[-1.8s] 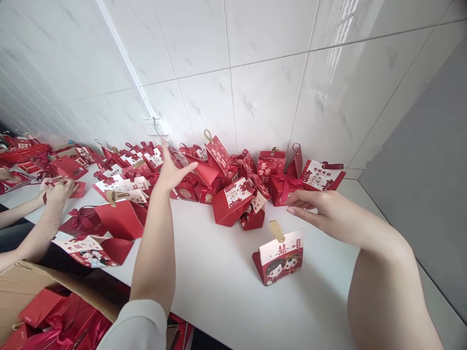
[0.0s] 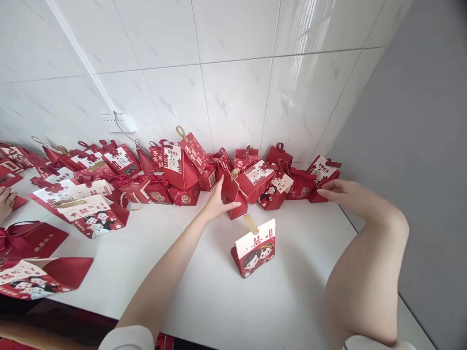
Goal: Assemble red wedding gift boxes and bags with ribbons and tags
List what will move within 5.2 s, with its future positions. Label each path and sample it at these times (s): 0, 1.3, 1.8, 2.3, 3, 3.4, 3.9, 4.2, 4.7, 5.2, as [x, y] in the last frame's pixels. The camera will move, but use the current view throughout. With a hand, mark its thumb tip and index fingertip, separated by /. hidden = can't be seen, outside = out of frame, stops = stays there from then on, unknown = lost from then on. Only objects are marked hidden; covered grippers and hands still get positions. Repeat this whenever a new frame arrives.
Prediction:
red box with cartoon bride and groom faces and gold loop: [255, 250] [255, 250] [255, 250] [255, 250] [251, 246] [221, 219] [223, 216] [221, 222] [220, 231] [220, 231]
red triangular box with gold ribbon: [233, 195] [223, 186] stops
red box with wedding couple picture: [40, 278] [80, 224] [60, 239] [151, 240] [209, 188] [200, 189] stops
left hand: [239, 204]/[223, 175] [122, 226]/[57, 239] [102, 231]/[46, 247] [157, 255]/[146, 254] [214, 199]/[200, 188] [216, 224]/[216, 209] [208, 208]/[213, 205] [203, 206]/[206, 208] [218, 217]/[216, 216] [218, 215]/[214, 220]
right hand: [320, 190]/[322, 193] [289, 197]/[291, 199] [291, 195]/[293, 197] [289, 195]/[291, 196] [261, 222]/[263, 227] [229, 200]/[235, 207] [229, 194]/[231, 202] [226, 203]/[227, 206] [221, 212]/[227, 214] [219, 214]/[223, 208]

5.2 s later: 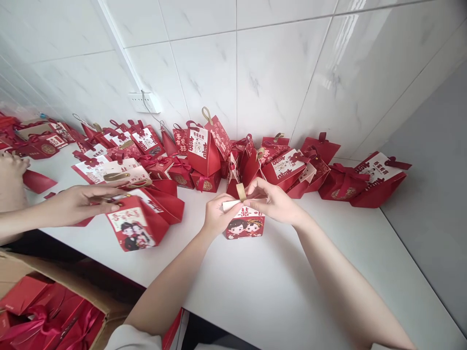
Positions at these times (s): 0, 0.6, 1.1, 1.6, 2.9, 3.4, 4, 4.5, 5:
red box with cartoon bride and groom faces and gold loop: [244, 221] [244, 223] [247, 226] [247, 237] [247, 237] [247, 237] [247, 237] [248, 226] [238, 215]
red box with white tag and gold loop: [162, 201] [162, 201] [162, 201] [162, 201] outside [355, 150] [348, 153] stops
red box with couple portrait and red loop: [137, 226] [137, 226] [137, 226] [137, 226] [144, 140] [156, 144] [172, 149] stops
left hand: [242, 204]/[237, 209] [241, 209]/[240, 209] [232, 206]/[234, 200] [170, 196]/[172, 194] [120, 129]/[125, 127] unknown
right hand: [247, 203]/[251, 197] [244, 204]/[250, 205] [265, 218]/[269, 224] [278, 210]/[267, 206] outside [386, 145]/[384, 144] [330, 166]/[323, 168] [261, 212]/[264, 219] [253, 195]/[243, 195]

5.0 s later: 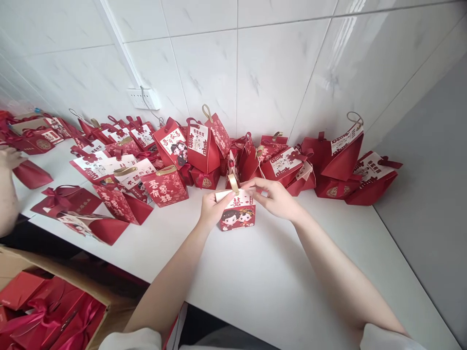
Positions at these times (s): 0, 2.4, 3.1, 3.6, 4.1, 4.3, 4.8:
red box with cartoon bride and groom faces and gold loop: [237, 210] [218, 189] [205, 227] [228, 212] [243, 217] [244, 219] [249, 232]
left hand: [236, 194]/[236, 193] [176, 184]/[198, 181] [193, 183]/[205, 183] [217, 187]/[216, 198] [235, 197]/[236, 207] [246, 207]/[244, 203] [253, 214]/[252, 214]
right hand: [252, 191]/[242, 191] [243, 208]/[238, 197] [228, 237]/[230, 207] [250, 200]/[241, 197] [247, 196]/[242, 195] [246, 195]/[243, 206] [252, 201]/[246, 207]

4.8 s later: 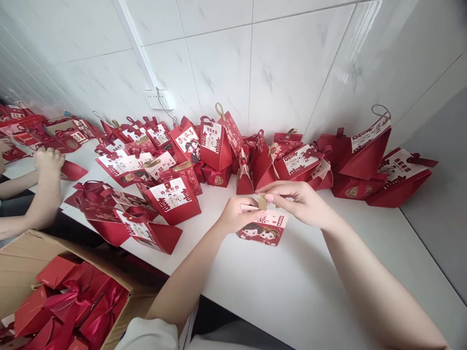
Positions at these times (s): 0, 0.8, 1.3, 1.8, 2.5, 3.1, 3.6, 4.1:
red box with white tag and dark red ribbon: [174, 199] [170, 201] [202, 197] [441, 145] [442, 214] [411, 204] [406, 208] [406, 208]
red box with white tag and dark red ribbon: [150, 231] [150, 231] [176, 220] [207, 144] [418, 210] [364, 193] [358, 197] [358, 197]
red box with bride and groom picture and pale top: [115, 210] [115, 210] [115, 210] [115, 210] [115, 210] [115, 210] [115, 210] [110, 218]
red floral box with gold ribbon: [184, 177] hidden hidden [397, 169] outside outside stops
left hand: [267, 209]/[265, 210] [164, 218]/[143, 206] [168, 214]/[172, 205] [182, 147]/[181, 133] [385, 208]/[385, 172] [355, 224]/[339, 192] [130, 185]/[103, 187] [97, 221]/[96, 228]
right hand: [267, 196]/[260, 202] [171, 191]/[180, 180] [206, 184]/[215, 185] outside [438, 201]/[443, 205] [449, 163]/[446, 155] [400, 183]/[408, 146] [232, 255]/[219, 257]

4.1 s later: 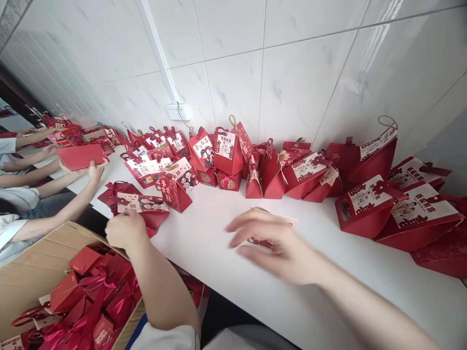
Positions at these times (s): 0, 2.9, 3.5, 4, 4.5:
red box with cartoon bride and groom faces and gold loop: [263, 238] [263, 238] [263, 238] [263, 238] [271, 230]
red box with bride and groom picture and pale top: [143, 209] [288, 176] stops

